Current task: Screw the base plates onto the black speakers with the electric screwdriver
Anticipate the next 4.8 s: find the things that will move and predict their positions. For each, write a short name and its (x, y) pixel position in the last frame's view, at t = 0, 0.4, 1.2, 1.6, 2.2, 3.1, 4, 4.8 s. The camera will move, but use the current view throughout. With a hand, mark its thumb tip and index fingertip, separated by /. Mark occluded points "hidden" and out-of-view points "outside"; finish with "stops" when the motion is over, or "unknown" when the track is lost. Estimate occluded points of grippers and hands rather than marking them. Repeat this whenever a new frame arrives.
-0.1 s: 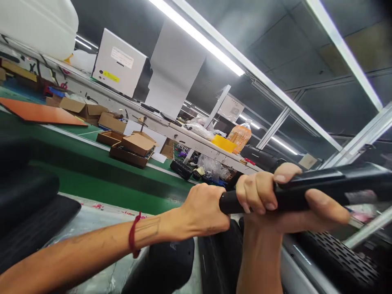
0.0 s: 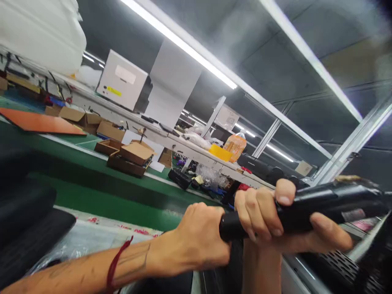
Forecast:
black electric screwdriver: (303, 210) (275, 229) outside outside outside outside outside outside
left hand: (224, 234)/(221, 231) (228, 285)/(217, 268) outside outside outside outside outside outside
right hand: (319, 212)/(290, 200) (320, 245)/(290, 221) outside outside outside outside outside outside

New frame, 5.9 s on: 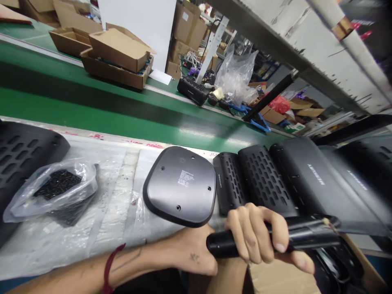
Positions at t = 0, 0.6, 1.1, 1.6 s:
black electric screwdriver: (273, 237) (272, 233) (292, 198) hidden
left hand: (210, 268)/(205, 253) (207, 252)/(208, 251) (215, 270)/(220, 244) (187, 176)/(199, 144)
right hand: (312, 265)/(278, 244) (304, 264)/(276, 242) unknown

